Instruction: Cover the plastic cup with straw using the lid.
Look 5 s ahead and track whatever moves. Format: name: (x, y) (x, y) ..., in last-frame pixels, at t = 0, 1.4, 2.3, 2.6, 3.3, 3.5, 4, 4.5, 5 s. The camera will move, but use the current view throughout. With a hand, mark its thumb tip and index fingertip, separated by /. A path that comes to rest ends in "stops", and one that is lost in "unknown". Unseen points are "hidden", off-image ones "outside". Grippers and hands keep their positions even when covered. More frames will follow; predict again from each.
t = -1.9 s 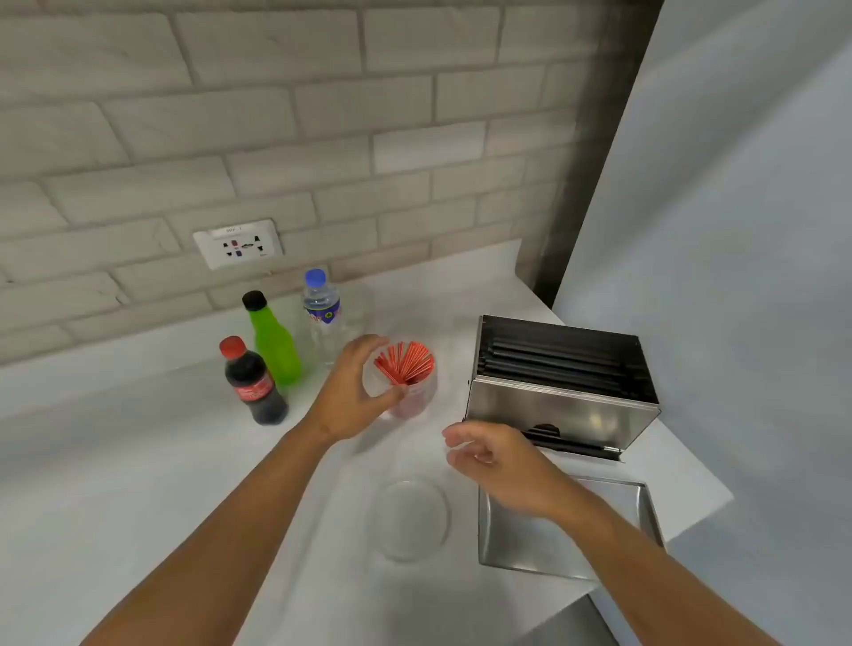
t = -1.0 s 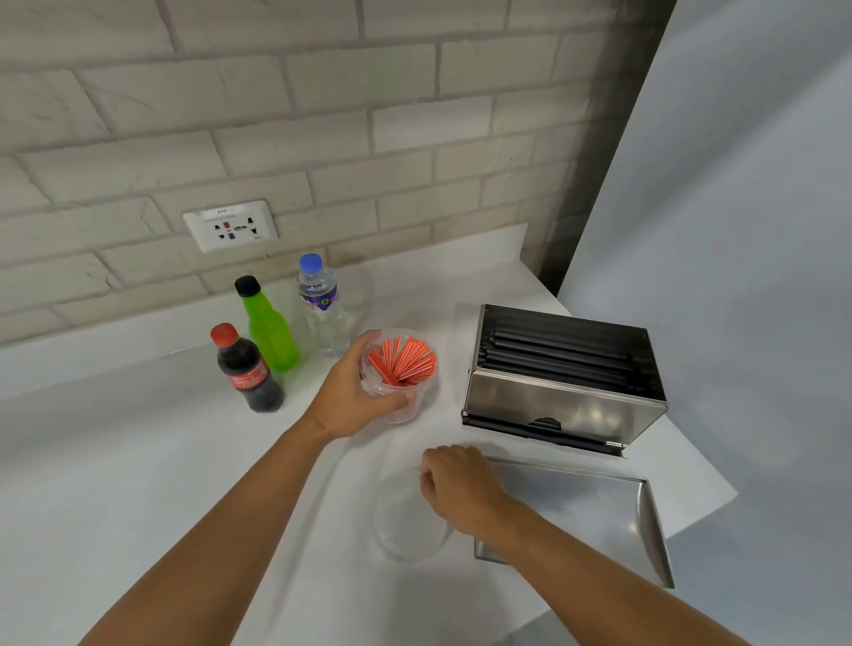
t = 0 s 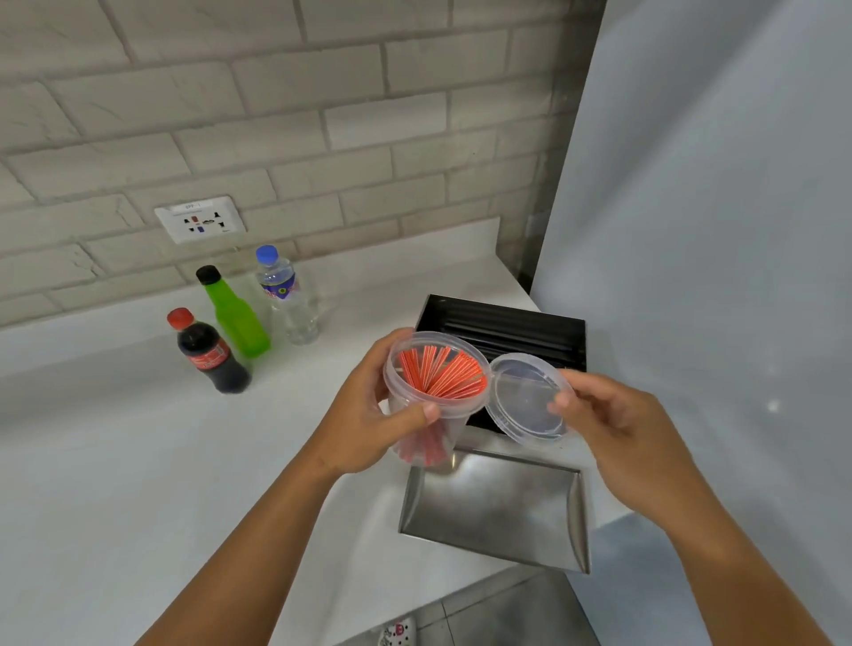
clear plastic cup with red straws: (434, 397) (488, 401) (492, 403) (493, 394) (475, 399) (479, 401) (496, 379) (494, 388) (488, 379)
round clear plastic lid: (530, 398) (508, 342) (511, 342) (514, 336) (501, 331) (512, 338) (538, 350) (538, 371) (528, 339)
left hand: (443, 398)/(424, 329) (471, 338)/(475, 282) (490, 334)/(489, 299) (485, 330)/(485, 281) (457, 304)/(486, 306) (468, 309)/(487, 290) (455, 332)/(480, 342) (465, 334)/(494, 350) (464, 348)/(468, 341)
right hand: (555, 394)/(538, 378) (526, 382)/(522, 330) (522, 372)/(512, 328) (527, 367)/(522, 326) (543, 355)/(526, 317) (523, 364)/(513, 314) (537, 375)/(537, 330) (512, 390)/(519, 303) (509, 318)/(514, 280)

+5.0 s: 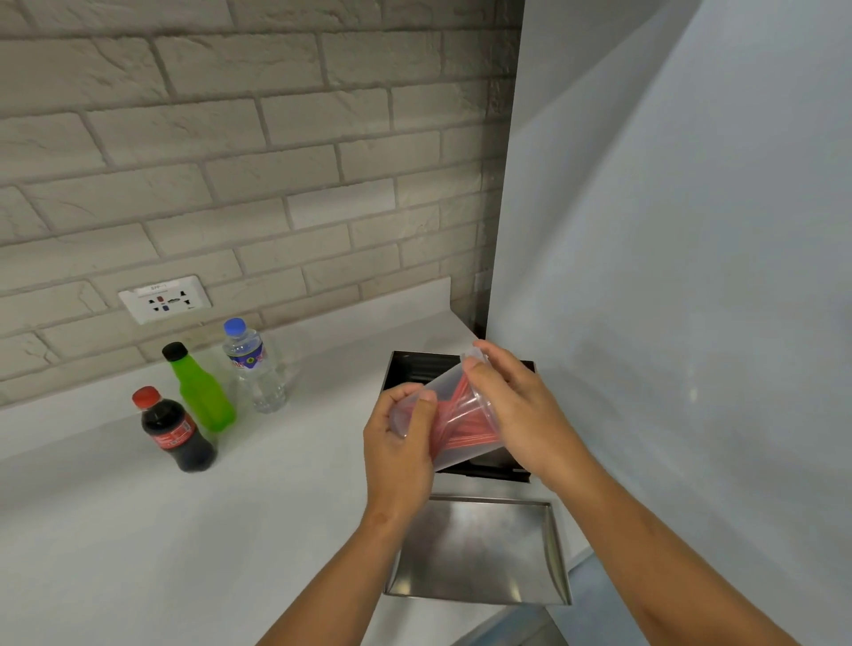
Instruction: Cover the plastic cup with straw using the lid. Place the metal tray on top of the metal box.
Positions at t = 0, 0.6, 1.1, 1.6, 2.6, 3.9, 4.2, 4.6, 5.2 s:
clear plastic cup with red straws: (453, 420) (451, 434) (466, 431) (475, 427) (373, 461) (288, 460) stops
round clear plastic lid: (482, 380) (481, 402) (490, 408) (480, 404) (371, 450) (285, 452) stops
rectangular metal tray: (479, 550) (479, 550) (479, 550) (479, 550) (479, 550) (479, 550) (476, 549) (462, 534) (459, 452)
left hand: (429, 394)/(432, 388) (421, 411)/(435, 407) (419, 397)/(431, 388) (443, 397)/(466, 378) (334, 432)/(350, 420) (376, 508)/(375, 495) (417, 531)/(406, 506) (382, 494)/(399, 501) (393, 435)/(371, 417)
right hand: (463, 363)/(465, 332) (464, 408)/(463, 360) (512, 377)/(491, 408) (521, 369)/(502, 416) (400, 444)/(385, 435) (511, 495)/(515, 482) (544, 529)/(560, 524) (544, 536)/(537, 536) (534, 452)/(508, 447)

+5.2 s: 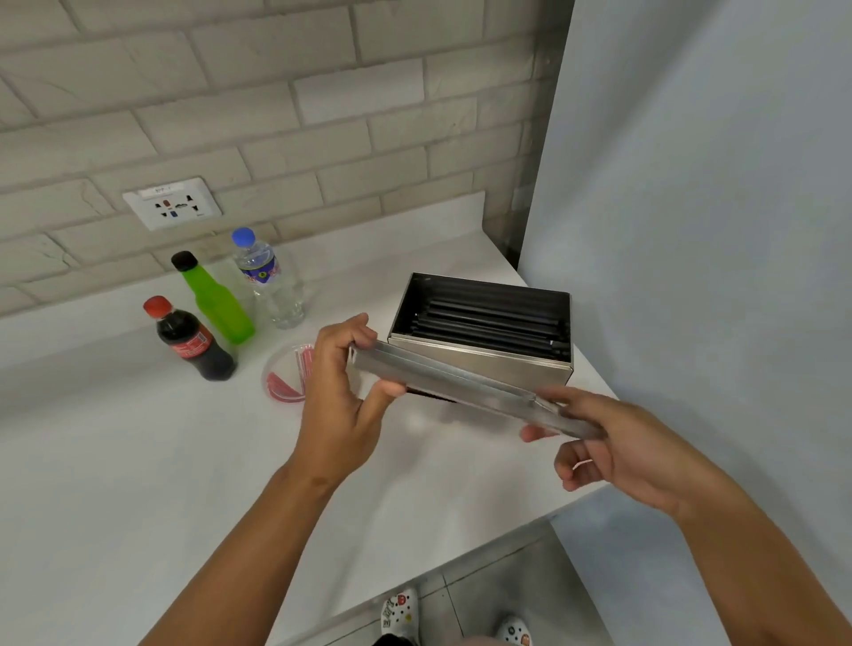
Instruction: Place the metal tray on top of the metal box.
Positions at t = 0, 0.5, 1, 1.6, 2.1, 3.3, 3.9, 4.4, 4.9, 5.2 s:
rectangular metal tray: (473, 389) (482, 296) (489, 294) (489, 303) (489, 303) (486, 306) stops
left hand: (397, 367)/(376, 345) (380, 262)/(385, 274) (422, 281)/(414, 299) (430, 281)/(416, 295) (432, 288)/(418, 291) (502, 368)/(499, 314) (496, 369)/(502, 326) (502, 349)/(494, 320) (469, 301)/(466, 281) (470, 304)/(467, 282)
right hand: (557, 395)/(529, 387) (586, 332)/(569, 332) (568, 291)/(563, 313) (551, 308)/(545, 308) (546, 317)/(544, 313) (540, 372)/(545, 311) (547, 367)/(545, 320) (542, 359)/(543, 323) (501, 314)/(505, 286) (503, 313)/(507, 288)

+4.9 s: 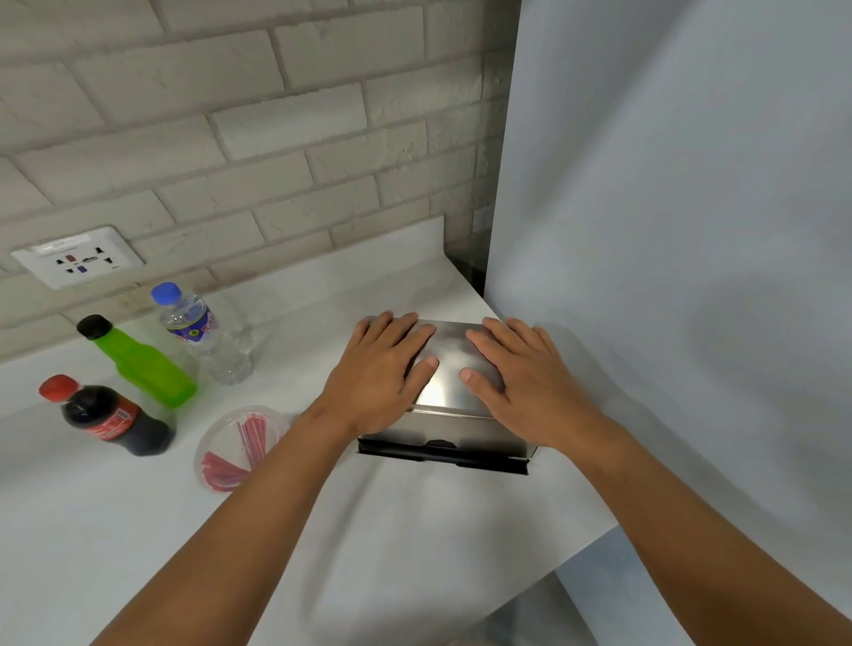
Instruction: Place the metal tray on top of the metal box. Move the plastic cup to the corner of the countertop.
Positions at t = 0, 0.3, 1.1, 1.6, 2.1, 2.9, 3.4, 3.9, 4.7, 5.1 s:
rectangular metal tray: (450, 368) (450, 368) (442, 367) (451, 379) (453, 418) (448, 415) (420, 346) (402, 273) (394, 237) (399, 237)
metal straw dispenser box: (447, 432) (447, 432) (447, 432) (450, 472) (495, 567) (490, 529) (437, 412) (415, 321) (406, 286) (409, 286)
left hand: (430, 355)/(427, 328) (431, 358)/(428, 329) (402, 350)/(404, 322) (403, 373)/(399, 342) (409, 439)/(390, 404) (417, 473)/(347, 415) (384, 380)/(351, 347) (372, 296)/(345, 279) (365, 258)/(341, 248) (366, 267)/(332, 260)
right hand: (466, 369)/(470, 331) (468, 369)/(472, 333) (435, 356)/(440, 328) (488, 381)/(519, 333) (501, 424)/(508, 356) (501, 459)/(525, 364) (460, 367)/(491, 304) (431, 283)/(461, 243) (419, 245)/(447, 216) (431, 250)/(469, 213)

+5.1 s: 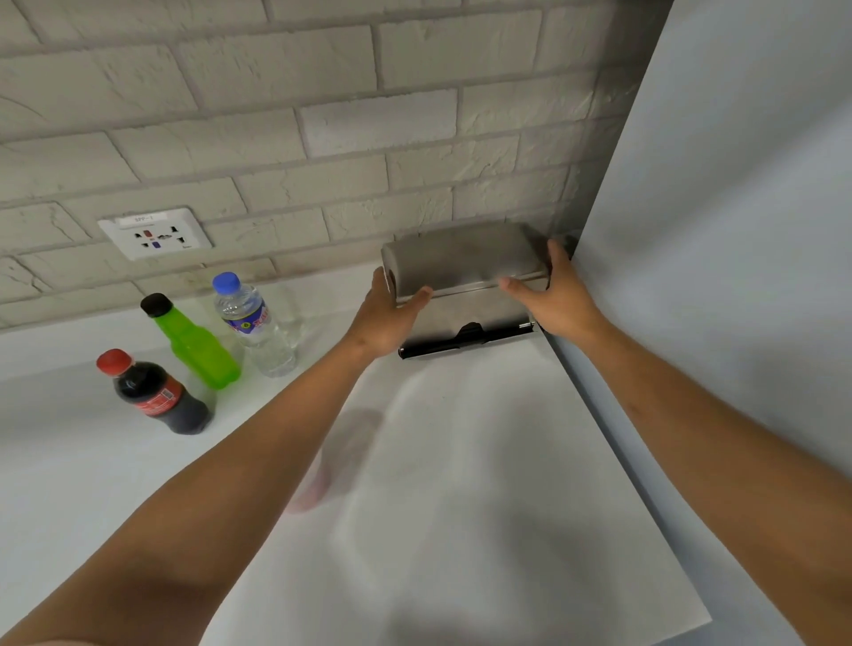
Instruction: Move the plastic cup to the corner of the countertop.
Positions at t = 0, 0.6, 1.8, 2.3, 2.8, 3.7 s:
clear plastic cup with red straws: (309, 485) (309, 485) (234, 477) (245, 456) (301, 385) (330, 320)
round clear plastic lid: (268, 448) (268, 448) (294, 451) (302, 441) (340, 373) (355, 302)
left hand: (427, 287)/(393, 271) (377, 478)/(376, 445) (240, 477)/(247, 424) (254, 478)/(260, 414) (294, 402)/(290, 355) (324, 326)/(314, 290)
right hand: (500, 279)/(549, 243) (482, 487)/(477, 436) (280, 510)/(312, 448) (277, 487)/(316, 428) unknown

